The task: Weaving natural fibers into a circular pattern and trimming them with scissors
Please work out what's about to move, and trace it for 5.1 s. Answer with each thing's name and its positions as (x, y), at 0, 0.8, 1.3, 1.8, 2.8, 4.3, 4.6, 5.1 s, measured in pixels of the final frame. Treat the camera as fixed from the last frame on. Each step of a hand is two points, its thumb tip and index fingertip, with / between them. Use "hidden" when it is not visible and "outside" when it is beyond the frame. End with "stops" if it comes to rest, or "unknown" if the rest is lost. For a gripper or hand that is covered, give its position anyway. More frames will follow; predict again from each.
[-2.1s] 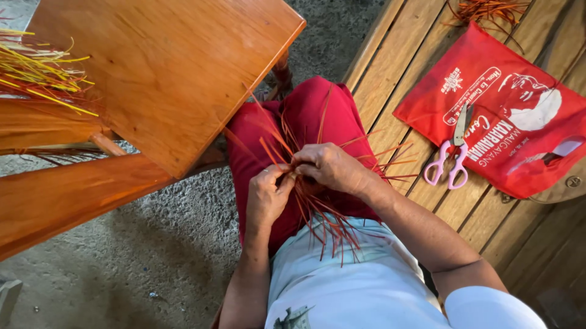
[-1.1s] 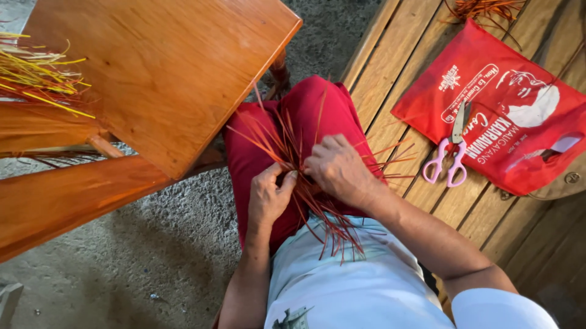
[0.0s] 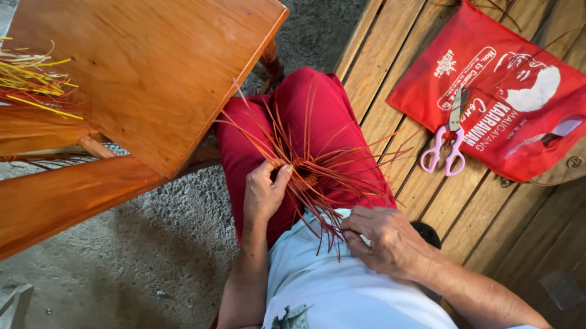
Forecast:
left hand: (288, 167)/(285, 168) (292, 169)/(286, 167) (288, 196)/(267, 175) (237, 179)/(236, 177) (283, 168)/(284, 167) (284, 169)/(286, 166) (287, 169)/(286, 168) (282, 169)/(284, 172)
right hand: (346, 231)/(343, 233) (376, 225)/(361, 220) (289, 176)/(270, 148) (297, 164)/(290, 161) (295, 165)/(296, 161) (290, 170)/(281, 167) (284, 164)/(291, 166) (300, 196)/(305, 202)

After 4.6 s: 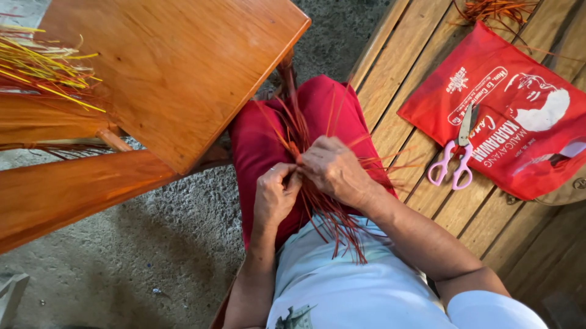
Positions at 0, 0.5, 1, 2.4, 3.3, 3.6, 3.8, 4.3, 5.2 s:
right hand: (299, 167)/(305, 169) (312, 199)/(316, 205) (344, 221)/(344, 223) (417, 167)/(414, 157) (316, 207)/(310, 194) (316, 202)/(314, 198) (318, 178)/(318, 177) (316, 169)/(315, 173) (317, 198)/(321, 201)

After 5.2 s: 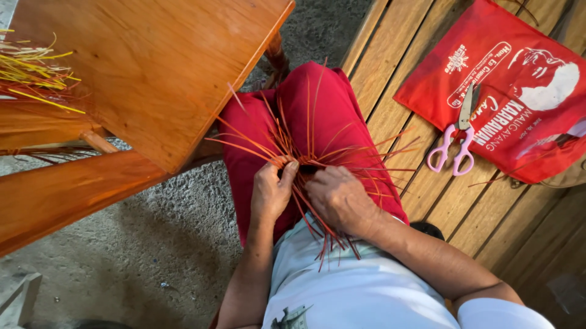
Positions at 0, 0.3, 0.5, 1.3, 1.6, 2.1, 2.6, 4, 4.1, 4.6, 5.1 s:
left hand: (293, 164)/(292, 159) (295, 165)/(293, 157) (296, 165)/(296, 158) (294, 166)/(292, 165) (291, 169)/(286, 179) (281, 174)/(277, 172) (277, 178)/(277, 176) (277, 178)/(275, 173) (277, 178)/(275, 173) (279, 181)/(277, 176) (279, 180)/(280, 176)
right hand: (310, 193)/(314, 195) (303, 166)/(304, 162) (303, 164)/(301, 158) (300, 162)/(296, 162) (296, 169)/(296, 169) (297, 164)/(294, 161) (301, 168)/(296, 162) (293, 170)/(294, 165) (293, 171)/(294, 167) (292, 171)/(299, 170) (290, 171)/(293, 173)

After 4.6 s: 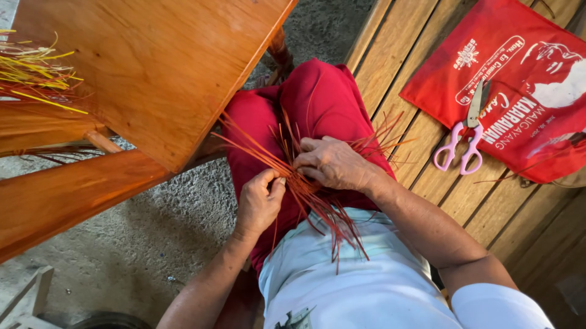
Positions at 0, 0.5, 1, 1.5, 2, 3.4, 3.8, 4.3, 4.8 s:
right hand: (296, 171)/(303, 170) (294, 171)/(297, 173) (294, 172)/(297, 173) (310, 173)/(303, 148) (302, 180)/(291, 166) (308, 195)/(297, 189) (301, 186)/(292, 173) (302, 183)/(292, 172) (293, 177)/(290, 169)

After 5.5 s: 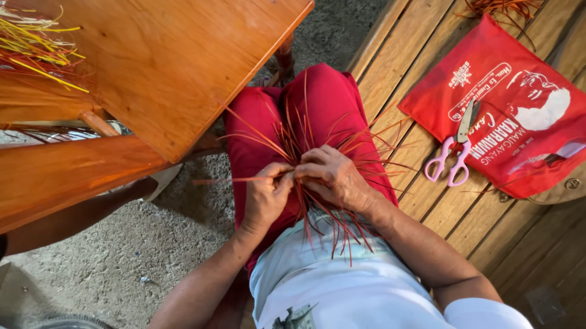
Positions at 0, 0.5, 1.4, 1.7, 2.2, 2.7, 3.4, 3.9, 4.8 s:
right hand: (299, 181)/(296, 176) (312, 200)/(300, 192) (303, 174)/(298, 170) (299, 171)/(293, 166) (295, 175)/(290, 167) (312, 195)/(299, 192) (302, 177)/(298, 171) (300, 169)/(294, 166) (306, 188)/(300, 180)

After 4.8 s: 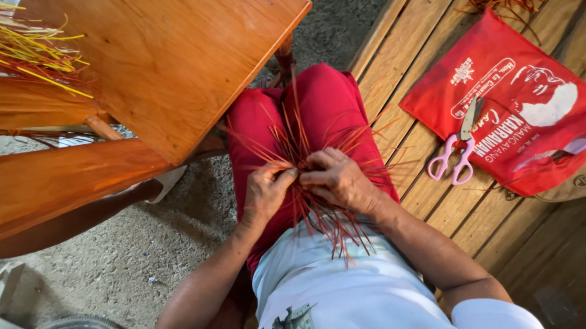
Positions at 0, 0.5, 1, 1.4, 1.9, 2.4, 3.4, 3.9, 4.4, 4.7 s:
right hand: (306, 188)/(300, 180) (305, 176)/(301, 169) (304, 171)/(305, 171) (296, 168)/(294, 162) (300, 167)/(298, 166) (308, 184)/(302, 173) (305, 166)/(307, 162) (310, 167)/(315, 173) (311, 196)/(307, 190) (315, 230)/(317, 232)

